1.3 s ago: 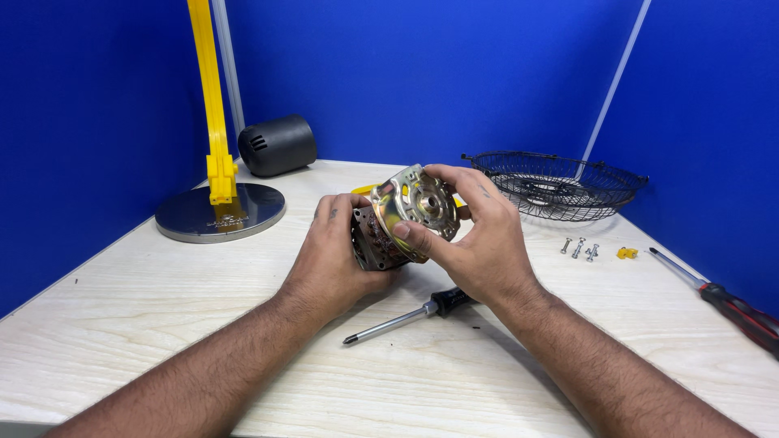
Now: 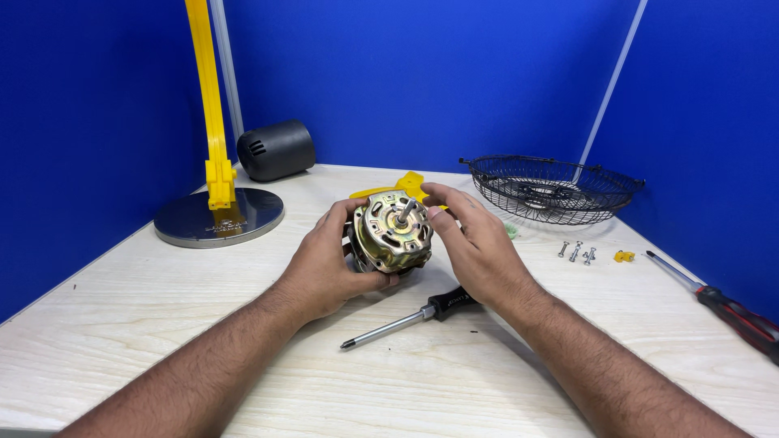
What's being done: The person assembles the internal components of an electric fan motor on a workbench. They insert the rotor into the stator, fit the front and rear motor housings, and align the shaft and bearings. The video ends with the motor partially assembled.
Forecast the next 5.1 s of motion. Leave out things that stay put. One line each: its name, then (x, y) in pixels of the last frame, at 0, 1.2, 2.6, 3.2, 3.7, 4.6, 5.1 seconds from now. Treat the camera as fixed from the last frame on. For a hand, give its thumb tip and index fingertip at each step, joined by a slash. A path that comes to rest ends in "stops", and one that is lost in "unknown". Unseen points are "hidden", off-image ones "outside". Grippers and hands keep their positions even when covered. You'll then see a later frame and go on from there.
brass-colored front motor housing: (396, 229) (399, 234) (409, 203) (407, 207) (411, 219) (401, 236) (401, 238)
motor stator with rotor and rear housing: (366, 245) (371, 260) (398, 238) (388, 235) (380, 228) (365, 237) (364, 238)
left hand: (397, 286)/(364, 205) (396, 296)/(374, 202) (374, 226)/(365, 239) (400, 246)/(360, 229) (360, 204)/(354, 232) (347, 198)/(337, 208) (378, 245)/(351, 193)
right hand: (434, 210)/(428, 191) (410, 280)/(415, 185) (411, 274)/(432, 204) (405, 257)/(436, 197) (395, 264)/(426, 199) (403, 263)/(403, 206) (396, 281)/(401, 197)

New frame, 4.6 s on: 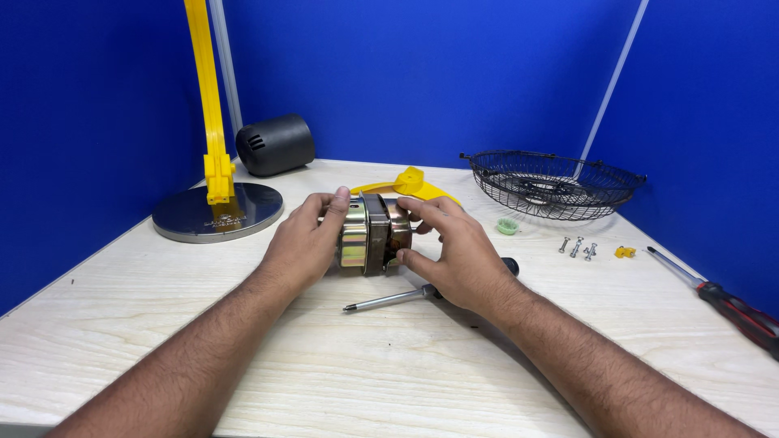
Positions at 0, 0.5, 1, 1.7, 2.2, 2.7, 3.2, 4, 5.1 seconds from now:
brass-colored front motor housing: (398, 232) (398, 235) (398, 228) (405, 244) (405, 245) (411, 235) (406, 231) (402, 235) (417, 240)
motor stator with rotor and rear housing: (363, 234) (361, 234) (362, 229) (367, 244) (366, 248) (372, 236) (370, 238) (364, 238) (377, 240)
left hand: (345, 195)/(335, 205) (375, 242)/(349, 189) (375, 233)/(338, 194) (366, 224)/(347, 207) (355, 204)/(358, 223) (373, 209)/(357, 215) (361, 196)/(375, 232) (342, 182)/(373, 249) (388, 271)/(359, 246)
right hand: (401, 259)/(400, 203) (394, 278)/(399, 193) (392, 252)/(402, 196) (409, 225)/(417, 209) (405, 233)/(407, 216) (409, 213)/(419, 239) (395, 229)/(422, 210) (395, 283)/(401, 192) (405, 282)/(413, 202)

